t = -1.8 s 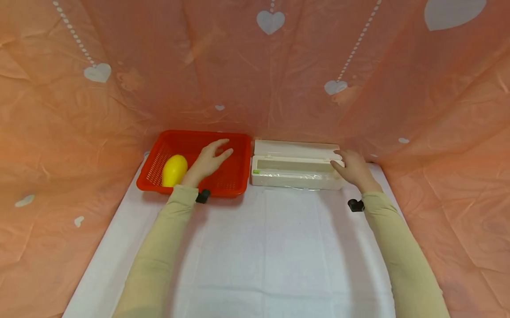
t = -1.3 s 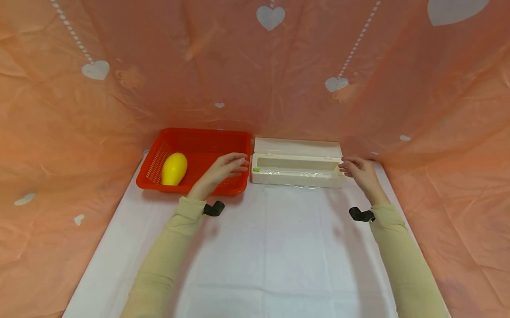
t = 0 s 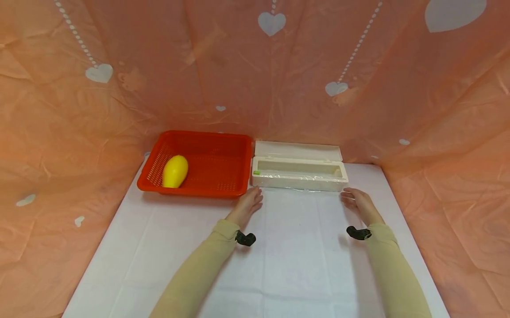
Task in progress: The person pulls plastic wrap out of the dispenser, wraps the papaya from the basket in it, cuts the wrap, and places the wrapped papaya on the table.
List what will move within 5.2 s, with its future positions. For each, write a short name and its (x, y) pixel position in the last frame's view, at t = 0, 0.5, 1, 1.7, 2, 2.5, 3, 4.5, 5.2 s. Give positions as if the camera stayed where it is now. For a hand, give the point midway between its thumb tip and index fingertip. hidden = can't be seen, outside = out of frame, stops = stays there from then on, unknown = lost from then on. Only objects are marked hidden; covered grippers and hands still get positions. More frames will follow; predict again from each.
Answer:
clear plastic wrap sheet: (299, 179) (299, 179) (301, 180) (302, 181) (305, 181) (305, 176) (306, 169) (308, 159) (308, 157)
left hand: (256, 188) (262, 186) (266, 186) (265, 180) (268, 185) (265, 168) (262, 158) (265, 137) (266, 132)
right hand: (342, 189) (340, 187) (336, 188) (339, 185) (339, 185) (342, 175) (345, 167) (355, 151) (359, 148)

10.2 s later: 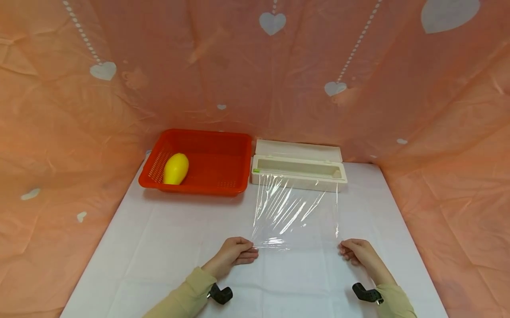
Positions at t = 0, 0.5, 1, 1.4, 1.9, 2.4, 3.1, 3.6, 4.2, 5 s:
yellow papaya: (176, 169) (176, 169) (176, 169) (176, 169) (176, 169) (176, 169) (176, 169) (176, 169) (179, 169) (189, 166)
left hand: (250, 246) (249, 244) (249, 245) (246, 247) (228, 233) (202, 188) (168, 153) (163, 152) (172, 160) (183, 159)

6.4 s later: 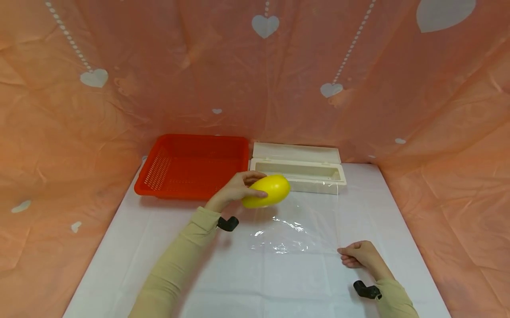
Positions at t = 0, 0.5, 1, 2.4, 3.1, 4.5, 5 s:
yellow papaya: (266, 191) (286, 210) (298, 219) stops
left hand: (264, 185) (285, 205) (297, 215) (299, 220) (294, 215) (245, 244) (248, 247)

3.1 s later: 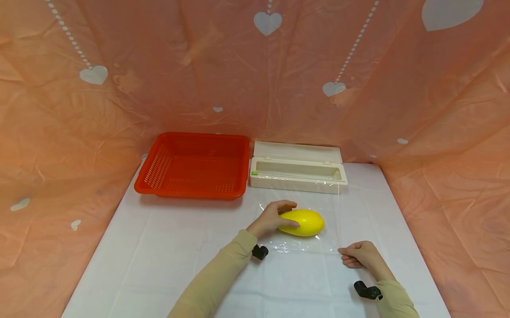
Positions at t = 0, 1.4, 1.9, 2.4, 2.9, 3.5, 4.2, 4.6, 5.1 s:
clear plastic wrap sheet: (296, 218) (296, 217) (296, 217) (296, 217) (296, 217) (296, 217) (297, 215) (297, 213) (298, 208)
left hand: (294, 215) (245, 243) (248, 247) (248, 246) (245, 245) (249, 249) (249, 239) (252, 233) (254, 226)
right hand: (338, 253) (336, 251) (337, 251) (337, 250) (338, 248) (338, 249) (341, 240) (340, 240) (340, 230)

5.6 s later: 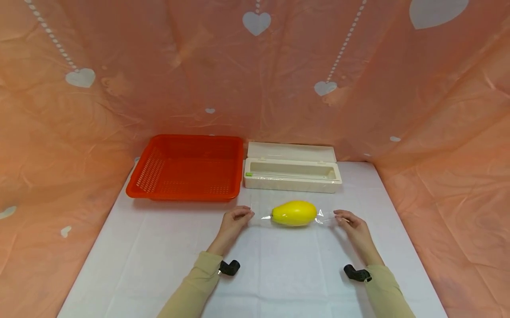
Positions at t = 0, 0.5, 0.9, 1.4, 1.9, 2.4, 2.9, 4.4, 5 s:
left hand: (250, 214) (248, 207) (247, 204) (252, 204) (253, 202) (252, 203) (252, 205) (252, 205) (241, 212)
right hand: (334, 218) (327, 205) (324, 203) (322, 203) (324, 204) (324, 205) (325, 205) (312, 205) (310, 204)

